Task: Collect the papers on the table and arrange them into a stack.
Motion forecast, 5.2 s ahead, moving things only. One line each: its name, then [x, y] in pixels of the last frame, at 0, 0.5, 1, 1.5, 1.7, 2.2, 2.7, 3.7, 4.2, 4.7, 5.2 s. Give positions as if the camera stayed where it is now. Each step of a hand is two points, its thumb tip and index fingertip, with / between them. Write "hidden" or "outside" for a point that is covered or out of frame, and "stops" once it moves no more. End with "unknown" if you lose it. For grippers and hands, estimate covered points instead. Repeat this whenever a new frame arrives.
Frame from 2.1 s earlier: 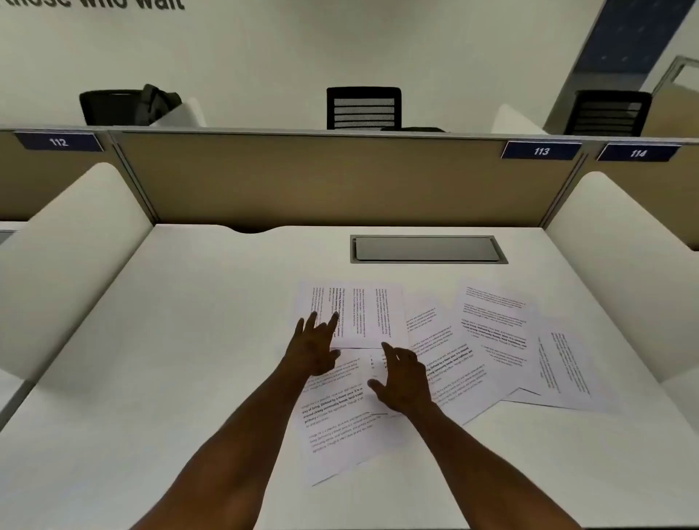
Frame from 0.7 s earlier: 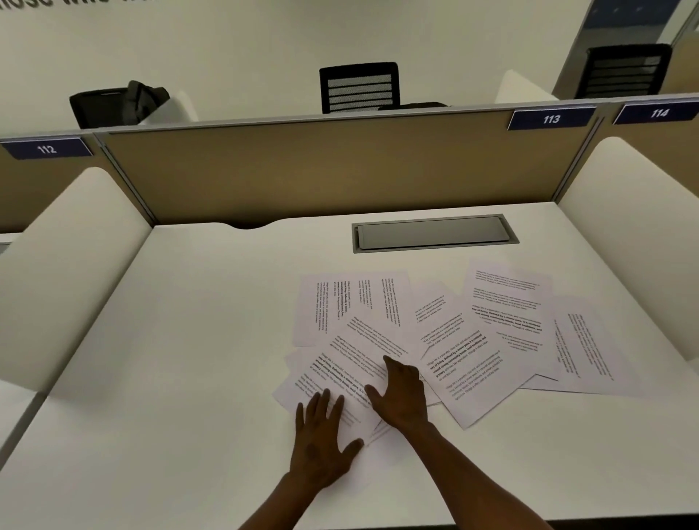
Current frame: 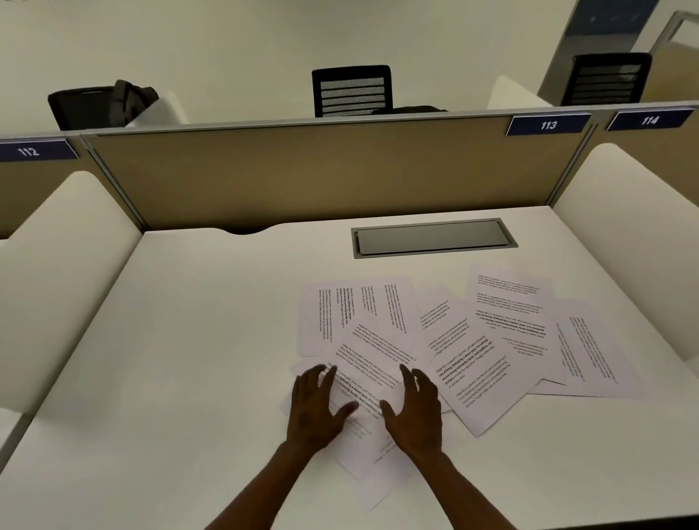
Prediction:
printed paper sheet: [360, 391] [354, 386] [361, 362] [357, 360] [351, 358] [354, 366] [370, 426] [447, 424] [357, 425] [339, 417] [339, 417]
printed paper sheet: [356, 306] [364, 301] [357, 299] [355, 296] [346, 297] hidden hidden hidden hidden hidden hidden
printed paper sheet: [382, 470] [382, 470] [382, 470] [382, 470] [382, 470] [382, 470] [382, 470] [350, 417] [298, 415] hidden hidden
left hand: [358, 402]/[333, 371] [333, 310]/[326, 284] [337, 308]/[324, 272] [339, 311]/[327, 302] [329, 317]/[330, 305] [327, 358]/[331, 336] [339, 451]/[338, 438] [352, 471]/[323, 432] [317, 459]/[297, 444] [320, 480]/[292, 447] [323, 481]/[294, 447]
right hand: [381, 399]/[405, 364] [386, 372]/[415, 333] [407, 349]/[421, 343] [404, 347]/[419, 338] [398, 339]/[411, 329] [401, 329]/[418, 333] [405, 418]/[400, 404] [486, 449]/[492, 418] [392, 424]/[402, 395] [447, 417]/[464, 386] [469, 427]/[463, 399]

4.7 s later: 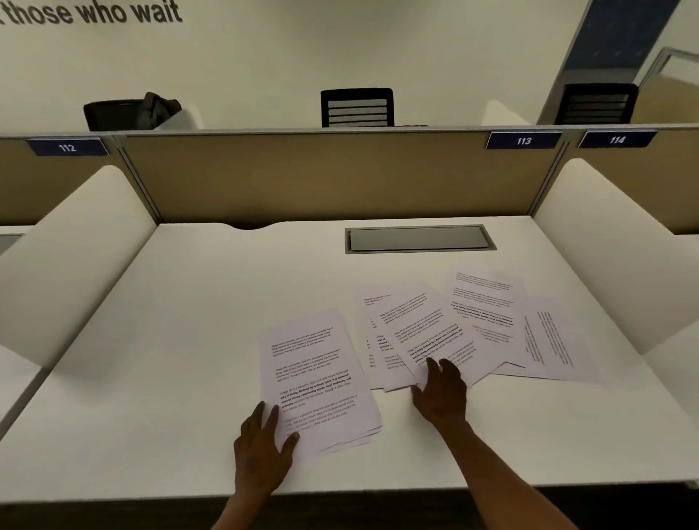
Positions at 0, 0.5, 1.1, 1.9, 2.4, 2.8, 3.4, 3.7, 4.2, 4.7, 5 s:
printed paper sheet: [430, 337] [434, 339] [305, 371] [292, 390] [279, 385] [279, 385] hidden hidden hidden hidden hidden
printed paper sheet: [384, 344] [384, 344] [384, 344] [395, 338] [398, 339] [340, 362] [306, 390] stops
printed paper sheet: hidden hidden hidden hidden hidden [406, 340] [397, 338] [397, 338] [392, 328] [348, 287] [287, 344]
left hand: [295, 432]/[273, 404] [297, 431]/[274, 404] [305, 386]/[297, 374] [284, 409]/[241, 371] [286, 409]/[267, 386] [295, 359]/[302, 370] [273, 411]/[251, 396] [273, 411]/[256, 393] [278, 410]/[257, 392] [287, 400]/[266, 388] [276, 368]/[288, 361]
right hand: [412, 385]/[431, 360] [431, 394]/[429, 371] [303, 426]/[306, 387] [372, 388]/[366, 363] [385, 373]/[386, 355] [326, 385]/[323, 372] [414, 381]/[449, 370] [415, 383]/[448, 366] [416, 355]/[423, 335] [352, 301]/[355, 279] [332, 326]/[331, 304]

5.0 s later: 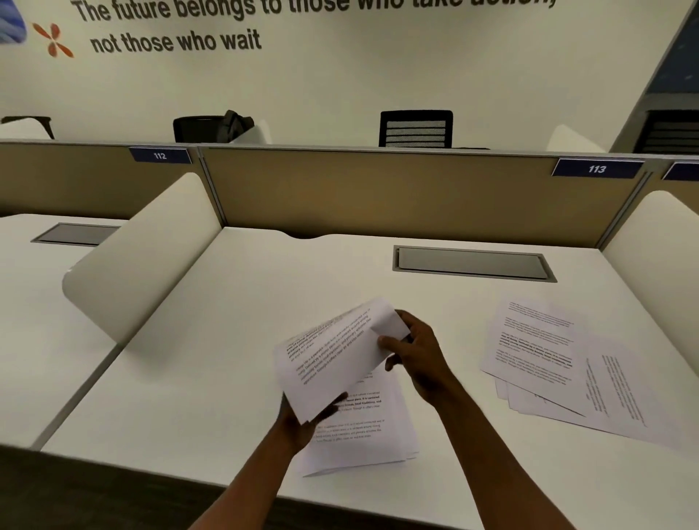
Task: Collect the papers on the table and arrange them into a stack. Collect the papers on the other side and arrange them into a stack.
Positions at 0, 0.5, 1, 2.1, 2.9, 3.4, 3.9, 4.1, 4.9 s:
printed paper sheet: [336, 352] [343, 394] [351, 400] [422, 333] stops
printed paper sheet: [537, 352] [537, 352] [537, 352] [540, 348] [567, 374] [565, 374] [566, 376] [567, 376] [574, 365]
printed paper sheet: [614, 388] [614, 388] [614, 388] [622, 386] [657, 410] [661, 412] [659, 413] [662, 414] hidden
left hand: [319, 375]/[331, 370] [313, 400]/[304, 389] [313, 402]/[295, 390] [514, 386]/[513, 364] [501, 380]/[510, 367] [516, 368]/[521, 338] [520, 361]/[530, 333] [537, 366]/[528, 326] [542, 354]/[555, 338]
right hand: [379, 341]/[379, 318] [388, 414]/[393, 406] [399, 427]/[407, 413] [508, 418]/[535, 392] [509, 416]/[598, 410] [509, 418]/[592, 403] [508, 418]/[583, 399] [507, 417]/[579, 399] [507, 417]/[576, 400]

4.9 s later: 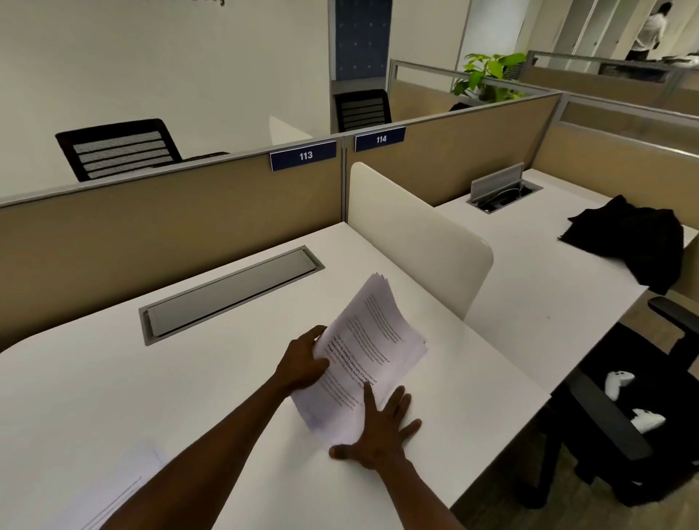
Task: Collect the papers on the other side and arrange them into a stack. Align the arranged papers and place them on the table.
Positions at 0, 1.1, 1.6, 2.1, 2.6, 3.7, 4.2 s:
printed paper sheet: [355, 358] [247, 477] outside outside outside outside outside
left hand: [327, 364]/[333, 338] outside/[182, 483] outside outside outside outside outside
right hand: [327, 450]/[373, 382] [316, 470]/[308, 432] outside/[168, 493] outside/[181, 512] outside/[185, 520] outside/[192, 512] outside/[193, 485]

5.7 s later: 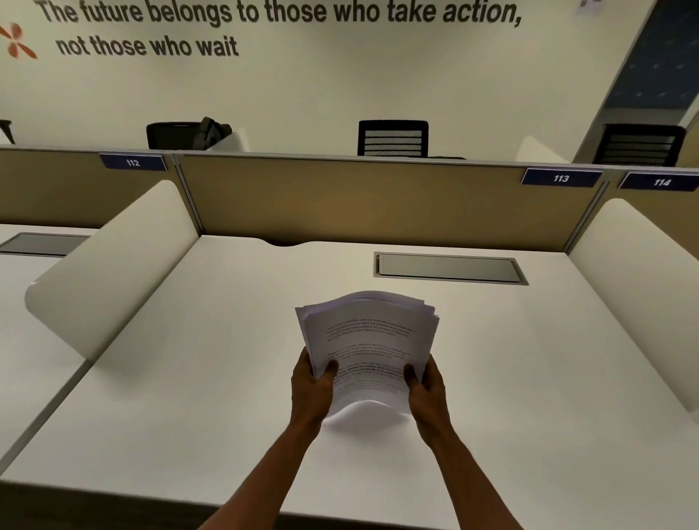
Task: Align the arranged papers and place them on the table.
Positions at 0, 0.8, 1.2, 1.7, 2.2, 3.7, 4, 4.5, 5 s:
printed paper sheet: [368, 355] [369, 363] [373, 375] [371, 379] [382, 372] [374, 366] [363, 364] [355, 363] [351, 368]
left hand: [336, 363]/[327, 343] [328, 382]/[330, 362] [336, 355]/[285, 323] [345, 346]/[344, 349] [333, 356]/[328, 353] [355, 343]/[332, 290] [344, 337]/[343, 343] [322, 354]/[324, 352] [322, 373]/[323, 364]
right hand: [406, 366]/[407, 345] [407, 382]/[408, 360] [425, 383]/[415, 375] [422, 369]/[418, 365] [433, 379]/[434, 362] [417, 359]/[409, 350] [405, 344]/[403, 336] [383, 360]/[385, 347] [374, 381]/[376, 367]

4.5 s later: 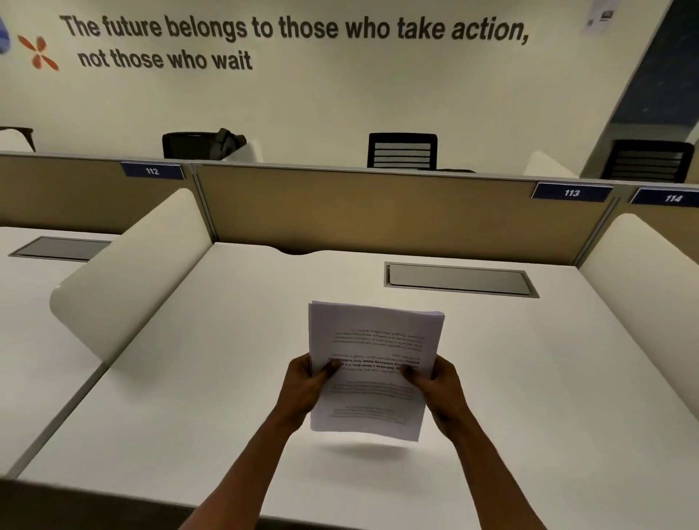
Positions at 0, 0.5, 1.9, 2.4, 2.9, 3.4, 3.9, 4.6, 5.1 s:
printed paper sheet: [371, 372] [367, 377] [372, 369] [370, 384] [368, 382] [344, 355] [300, 338] [217, 263] [213, 268]
left hand: [339, 362]/[341, 360] [338, 381]/[338, 372] [324, 347]/[318, 335] [314, 381]/[313, 373] [312, 382]/[315, 379] [295, 375]/[299, 375] [277, 375]/[275, 372] [182, 259]/[184, 256] [183, 271]/[187, 267]
right hand: [400, 370]/[402, 356] [390, 390]/[392, 376] [432, 394]/[427, 368] [414, 403]/[417, 392] [413, 401]/[417, 390] [420, 336]/[414, 331] [323, 345]/[332, 323] [238, 264]/[243, 253] [233, 269]/[239, 264]

